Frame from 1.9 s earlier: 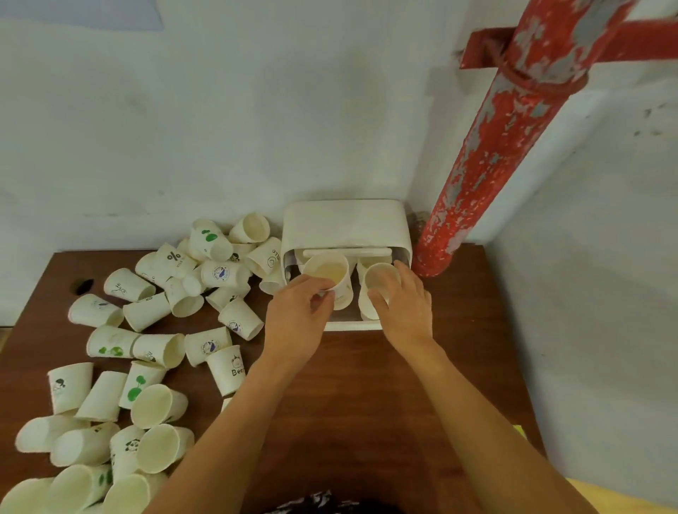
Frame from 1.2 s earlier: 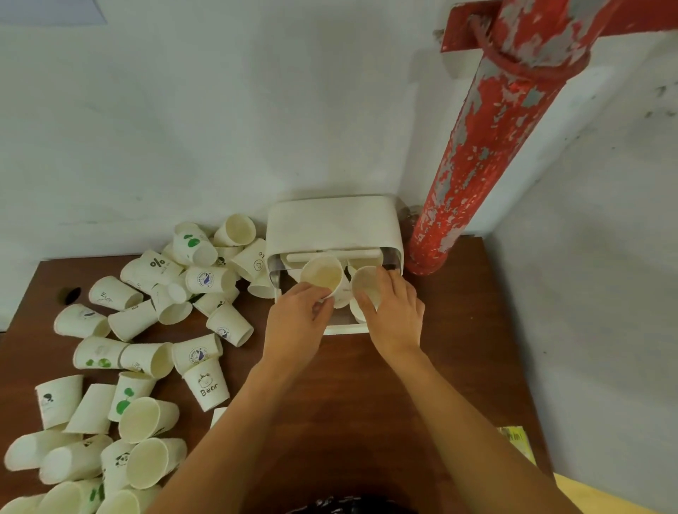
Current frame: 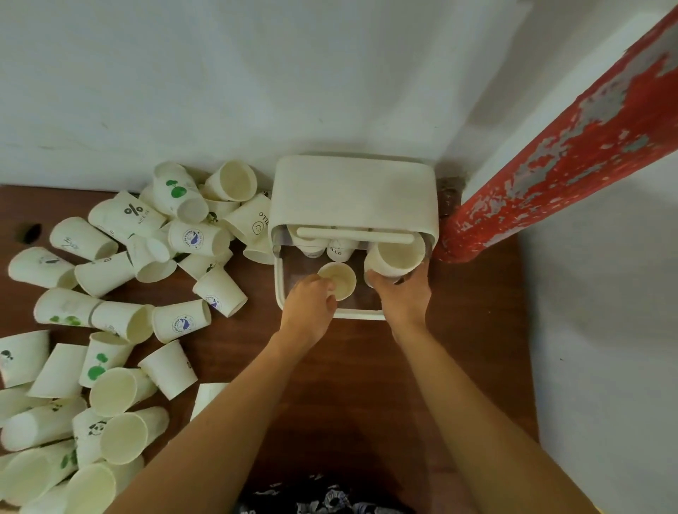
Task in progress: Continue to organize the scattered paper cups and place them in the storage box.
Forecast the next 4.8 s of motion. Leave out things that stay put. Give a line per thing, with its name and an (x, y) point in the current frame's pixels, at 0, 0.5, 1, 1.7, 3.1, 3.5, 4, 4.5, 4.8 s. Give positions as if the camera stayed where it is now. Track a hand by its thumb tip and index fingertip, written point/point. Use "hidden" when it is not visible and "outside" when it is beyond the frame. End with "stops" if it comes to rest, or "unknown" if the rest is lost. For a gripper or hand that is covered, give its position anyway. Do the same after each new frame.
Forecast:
white paper cup: (121, 390) (121, 390) (121, 390) (111, 379) (239, 309) (316, 271) (330, 281) hidden hidden
paper cup with deer print: (168, 369) (168, 369) (168, 369) (168, 369) (168, 369) (330, 385) (330, 356) (342, 275) (328, 282)
white paper cup: (209, 399) (209, 399) (209, 399) (205, 412) (330, 286) hidden hidden hidden hidden
left hand: (330, 293)/(332, 284) (330, 300)/(331, 284) (237, 340)/(242, 332) (124, 388)/(140, 372) (237, 329)/(246, 312) (311, 297)/(318, 288) (300, 306)/(305, 291) (225, 328)/(229, 315) (189, 334)/(196, 325)
right hand: (366, 270)/(413, 241) (370, 282)/(406, 260) (316, 343)/(315, 337) (212, 437)/(205, 389) (349, 308)/(355, 295) (333, 365)/(343, 349) (339, 356)/(338, 358) (333, 297)/(334, 287) (305, 310)/(303, 296)

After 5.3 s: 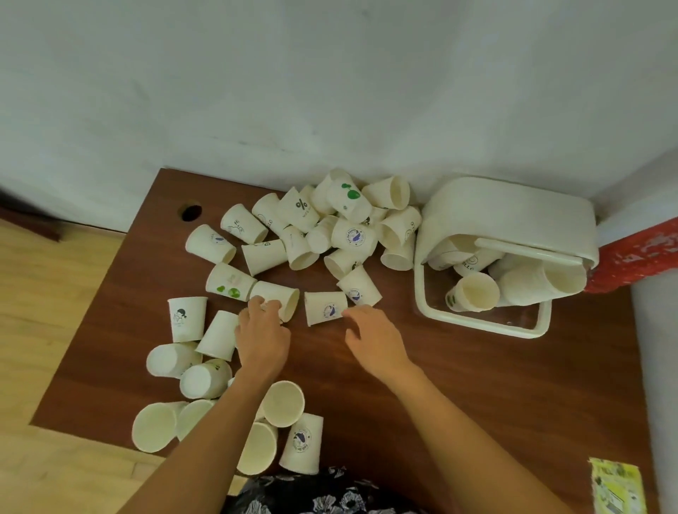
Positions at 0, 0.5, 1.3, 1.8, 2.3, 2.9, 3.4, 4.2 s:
paper cup with green leaves: (267, 341) (278, 349) (347, 303) (441, 284) (478, 273) (481, 290) stops
paper cup with blue logo: (325, 307) (315, 319) (408, 310) (507, 290) (510, 295) hidden hidden hidden
paper cup with girl print: (275, 299) (275, 299) (275, 299) (275, 299) (275, 299) (275, 299) (275, 299) (294, 304)
left hand: (278, 327)/(276, 304) (281, 334)/(282, 323) (348, 304)/(347, 298) (447, 301)/(447, 290) (491, 295)/(493, 285) (496, 310)/(497, 296) (375, 314)/(374, 312) (294, 311)/(294, 279)
right hand: (350, 327)/(342, 308) (330, 328)/(315, 296) (411, 327)/(410, 319) (504, 310)/(497, 298) (508, 326)/(499, 312) (519, 343)/(507, 331) (431, 321)/(425, 316) (353, 308)/(349, 276)

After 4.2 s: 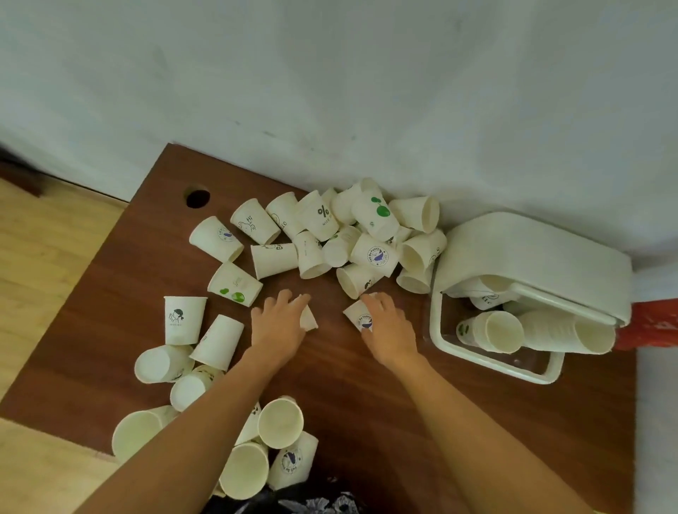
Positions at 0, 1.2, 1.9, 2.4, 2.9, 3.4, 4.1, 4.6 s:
paper cup with girl print: (302, 318) (472, 331) (516, 322) (518, 327) (519, 330) (510, 327) stops
paper cup with blue logo: (361, 316) (538, 343) (539, 337) (540, 343) hidden hidden hidden hidden
paper cup with blue logo: (293, 461) (293, 461) (293, 461) (293, 461) (293, 461) (293, 461) (355, 419) (395, 399)
paper cup with green print: (281, 422) (281, 422) (281, 422) (281, 422) (281, 422) (281, 422) (287, 419) (322, 390)
left hand: (302, 326)/(306, 291) (471, 360)/(472, 353) (515, 351)/(526, 345) (521, 355)/(518, 347) (533, 348)/(521, 307) (492, 359)/(484, 338) (302, 430)/(302, 393) (335, 408)/(322, 367)
right hand: (365, 330)/(364, 294) (539, 370)/(543, 351) (532, 357)/(532, 346) (543, 381)/(541, 364) (533, 399)/(526, 383) (492, 427)/(484, 408) (354, 473)/(372, 421) (392, 433)/(426, 406)

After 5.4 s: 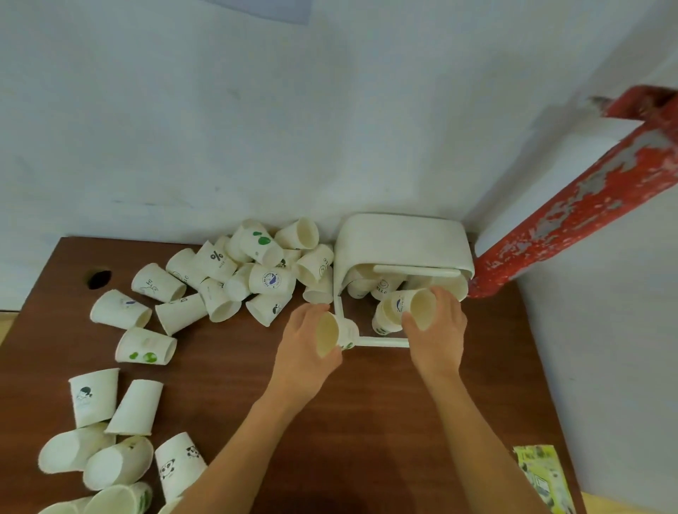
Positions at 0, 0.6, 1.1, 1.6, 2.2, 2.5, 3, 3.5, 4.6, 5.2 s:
paper cup with green print: (335, 333) (389, 301) (402, 304) (396, 303) (396, 303) (396, 303) (396, 303) (396, 303) hidden hidden
paper cup with percent sign: (215, 262) (215, 262) (215, 262) (215, 262) (215, 262) (215, 262) (213, 272) (211, 305) (368, 303) (407, 299)
paper cup with blue logo: (272, 280) (272, 280) (272, 280) (272, 280) (272, 280) (272, 280) (262, 307) (275, 346) (397, 302) hidden
paper cup with black print: (268, 305) (268, 305) (268, 305) (268, 305) (268, 305) (268, 305) (268, 305) (268, 305) (268, 305) (408, 373)
left hand: (338, 349)/(329, 304) (405, 314)/(398, 273) (425, 321)/(420, 284) (393, 323)/(389, 301) (235, 307)/(223, 285) (209, 279)/(191, 254) (211, 280)/(214, 272) (220, 317)/(217, 309) (370, 320)/(370, 314) (407, 316)/(409, 317)
right hand: (407, 313)/(431, 287) (414, 331)/(426, 308) (432, 338)/(436, 318) (413, 341)/(412, 322) (307, 328)/(304, 309) (271, 294)/(267, 267) (266, 315)/(257, 278) (277, 349)/(281, 333) (413, 324)/(409, 308) (436, 362)/(428, 346)

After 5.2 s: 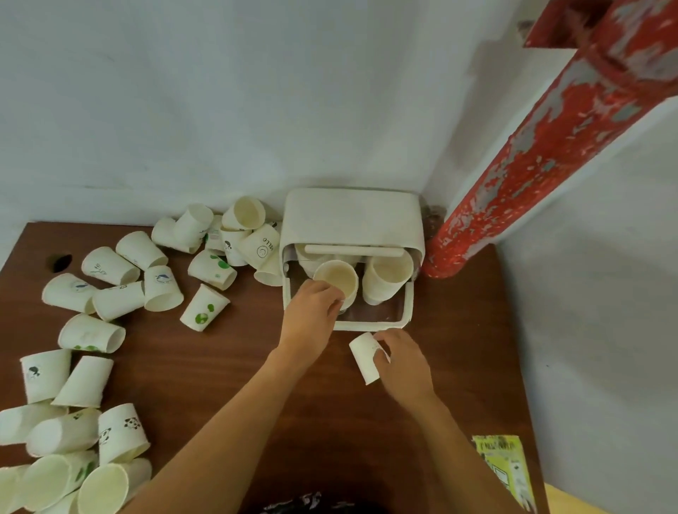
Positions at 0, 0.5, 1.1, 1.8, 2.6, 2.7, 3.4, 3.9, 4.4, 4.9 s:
stack of paper cups: (336, 288) (341, 290) stops
paper cup with percent sign: (336, 282) (341, 282) (346, 281) (319, 281) (319, 281) (319, 281) hidden hidden hidden hidden
paper cup with black print: (368, 357) (362, 358) (360, 359) (294, 339) (349, 277) (350, 284) (342, 281) (353, 284) hidden hidden
paper cup with green globe print: (204, 307) (204, 307) (204, 307) (218, 304) (234, 277) (242, 277) (307, 271) (337, 280) (350, 279) (343, 281)
left hand: (339, 301)/(341, 301) (344, 292)/(348, 297) (348, 295)/(350, 281) (219, 324)/(218, 293) (233, 299)/(231, 299) (242, 298)/(239, 298) (306, 295)/(305, 293) (334, 303)/(335, 304) (352, 296)/(346, 279) (350, 294)/(339, 258)
right hand: (378, 349)/(375, 332) (360, 376)/(365, 340) (351, 380)/(364, 335) (276, 350)/(301, 309) (325, 289)/(331, 286) (327, 298)/(331, 292) (342, 310)/(346, 294) (361, 329)/(359, 310) (340, 311)/(372, 268) (340, 317)/(360, 274)

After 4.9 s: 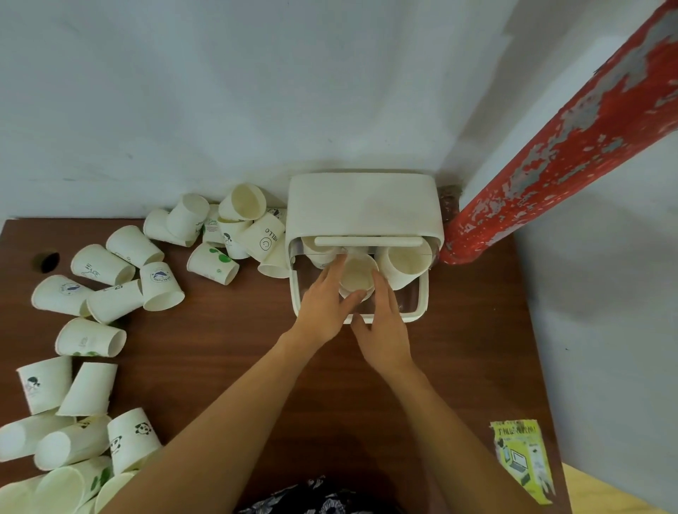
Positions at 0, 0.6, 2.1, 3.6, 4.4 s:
stack of paper cups: (357, 279) (359, 288) stops
paper cup with green globe print: (357, 274) (359, 287) stops
white paper cup: (124, 495) (124, 495) (124, 495) (208, 396) (278, 348)
paper cup with green leaves: (72, 485) (72, 485) (72, 485) (138, 395) (177, 336)
white paper cup: (11, 509) (11, 509) (11, 509) (75, 388) (97, 384)
white paper cup with small print: (71, 443) (71, 443) (71, 443) (140, 351) hidden
white paper cup: outside outside outside (127, 440) (104, 483)
left hand: (365, 289)/(351, 250) (359, 306)/(350, 270) outside/(41, 512) (122, 415)/(125, 373) (170, 349)/(176, 321)
right hand: (354, 312)/(375, 266) (357, 309)/(375, 278) outside/(138, 507) (196, 409)/(216, 367) (260, 363)/(267, 363)

